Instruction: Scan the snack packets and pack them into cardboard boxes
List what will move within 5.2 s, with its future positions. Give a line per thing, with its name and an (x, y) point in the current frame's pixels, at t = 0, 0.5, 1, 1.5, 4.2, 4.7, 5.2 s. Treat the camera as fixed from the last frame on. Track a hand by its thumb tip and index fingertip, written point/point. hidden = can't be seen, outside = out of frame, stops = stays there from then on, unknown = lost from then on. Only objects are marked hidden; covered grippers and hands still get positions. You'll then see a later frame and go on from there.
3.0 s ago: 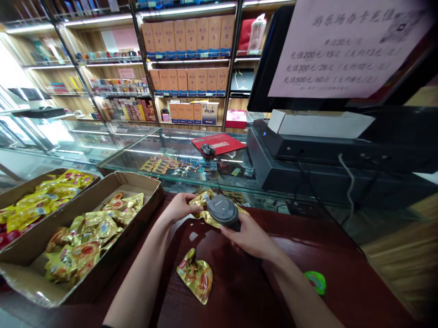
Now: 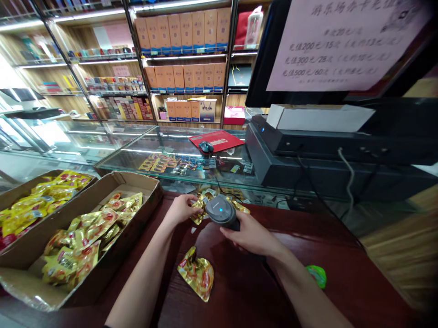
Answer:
handheld barcode scanner: (223, 212) (224, 212) (222, 215) (236, 207) (225, 213) (221, 218) (237, 209)
gold snack packet: (199, 209) (198, 207) (140, 191) hidden hidden hidden hidden
gold snack packet: (208, 195) (208, 195) (208, 195) (208, 195) (184, 197) (115, 212) hidden
left hand: (202, 211)/(199, 204) (200, 210)/(200, 203) (142, 199)/(138, 190) (150, 205)/(149, 199) (180, 206)/(183, 191) (100, 209)/(94, 191) (193, 209)/(192, 195)
right hand: (219, 230)/(219, 223) (221, 231)/(219, 223) (214, 235)/(220, 225) (227, 224)/(234, 219) (221, 230)/(219, 215) (214, 237)/(219, 225) unknown

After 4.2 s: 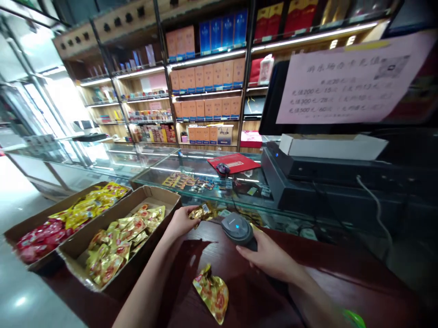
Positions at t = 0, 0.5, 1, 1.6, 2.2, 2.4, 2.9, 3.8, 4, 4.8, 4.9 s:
handheld barcode scanner: (239, 231) (235, 234) (251, 228) (269, 221) (248, 229) (247, 229) (247, 228) (237, 236) (238, 234) (252, 226) (249, 228)
gold snack packet: (201, 213) (147, 218) hidden hidden hidden hidden hidden hidden hidden hidden hidden
gold snack packet: (253, 230) (253, 230) (253, 230) (253, 236) (229, 223) (228, 222) (225, 220) (136, 221) hidden hidden hidden
gold and red snack packet: (212, 292) (212, 292) (212, 292) (212, 292) (212, 292) (212, 292) (212, 292) (212, 292) (212, 292) (230, 232) (229, 232)
left hand: (198, 221)/(201, 208) (138, 214)/(134, 199) (209, 225)/(209, 212) (247, 243)/(248, 235) (233, 229)/(230, 227) (234, 230)/(230, 227) (232, 228)/(229, 223) (134, 208)/(132, 198) (172, 231)/(173, 217) (234, 232)/(232, 233) (235, 233)/(233, 230)
right hand: (235, 246)/(233, 233) (229, 252)/(233, 242) unknown

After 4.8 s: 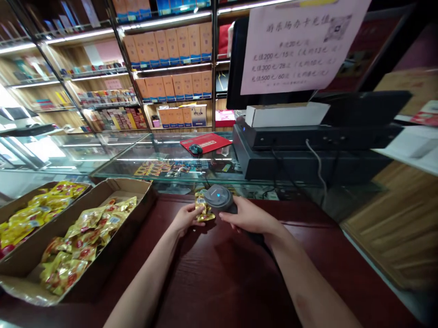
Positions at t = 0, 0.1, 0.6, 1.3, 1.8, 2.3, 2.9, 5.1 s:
handheld barcode scanner: (220, 200) (219, 201) (214, 206) (204, 217) (166, 307) outside outside outside
open cardboard box: (82, 239) (82, 239) (82, 239) (82, 239) (82, 239) (82, 239) (82, 239) (193, 166)
heap of gold snack packets: (86, 241) (86, 241) (86, 241) (86, 241) (86, 241) (86, 241) (86, 241) (173, 258)
gold and red snack packet: (203, 209) (203, 209) (200, 204) (125, 198) hidden hidden hidden hidden
left hand: (207, 208)/(206, 209) (208, 209)/(207, 207) (205, 209)/(204, 205) (134, 203)/(134, 192) outside/(127, 307) outside outside (128, 173)/(146, 177)
right hand: (220, 217)/(221, 213) (219, 218)/(220, 214) (215, 221)/(213, 216) (194, 241)/(202, 232) outside/(158, 315) unknown

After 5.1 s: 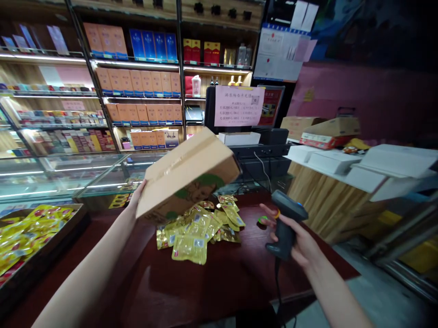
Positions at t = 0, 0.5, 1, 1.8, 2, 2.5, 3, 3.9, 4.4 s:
handheld barcode scanner: (286, 219) (267, 246) (256, 258) (247, 260) (245, 255) (240, 257) (230, 252) (230, 254) (238, 256)
open cardboard box: (188, 175) (163, 195) (112, 237) stops
yellow snack packet: (190, 249) (190, 249) (190, 249) (212, 243) (213, 244) (211, 241) (209, 226) (210, 228) (204, 217)
right hand: (278, 218)/(274, 214) (258, 250)/(251, 250) (253, 265)/(246, 264) (241, 269)/(241, 268) (237, 264)/(243, 267) (232, 263)/(236, 270) (222, 261)/(226, 263) (222, 262)/(223, 260) unknown

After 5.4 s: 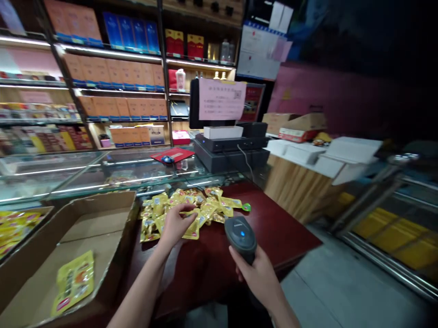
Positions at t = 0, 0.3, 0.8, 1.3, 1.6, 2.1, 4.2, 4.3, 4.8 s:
handheld barcode scanner: (241, 239) (255, 240) (231, 238) (203, 201) (186, 188) (182, 202) hidden (199, 180) (196, 185)
yellow snack packet: hidden hidden (197, 210) (173, 197) (156, 195) (158, 196) (46, 308) stops
left hand: (197, 213)/(195, 209) (205, 211)/(207, 204) (204, 220)/(205, 207) (179, 194)/(176, 194) (159, 189)/(154, 190) (163, 189)/(157, 191) (178, 201)/(182, 197) (180, 208)/(183, 203) (170, 214)/(173, 214)
right hand: (230, 246)/(235, 250) (244, 246)/(248, 250) (222, 245)/(227, 245) (198, 215)/(202, 215) (183, 199)/(183, 197) (182, 212)/(179, 205) unknown

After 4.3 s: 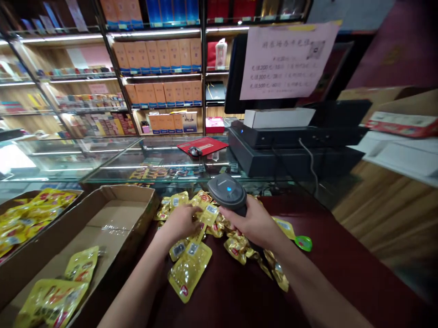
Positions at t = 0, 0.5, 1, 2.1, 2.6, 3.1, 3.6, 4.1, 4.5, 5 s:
handheld barcode scanner: (228, 194) (222, 199) (215, 203) (220, 199) (217, 204) (219, 203) (237, 193) (230, 198) (223, 203) (223, 205)
yellow snack packet: hidden (193, 224) (186, 183) (196, 187) (140, 191) (52, 271) stops
left hand: (197, 221)/(203, 214) (184, 226)/(188, 226) (187, 184)/(178, 181) (198, 192)/(191, 186) (130, 200)/(120, 196) (88, 215)/(73, 215) (204, 203)/(198, 192) (201, 212)/(196, 195) (192, 203)/(185, 200) (192, 202)/(188, 199)
right hand: (219, 208)/(219, 201) (215, 212)/(217, 206) (208, 218)/(207, 207) (213, 212)/(215, 206) (206, 218)/(210, 214) (206, 219)/(215, 221) (228, 208)/(228, 203) (223, 213)/(225, 206) (218, 219)/(222, 214) (218, 221)/(220, 216)

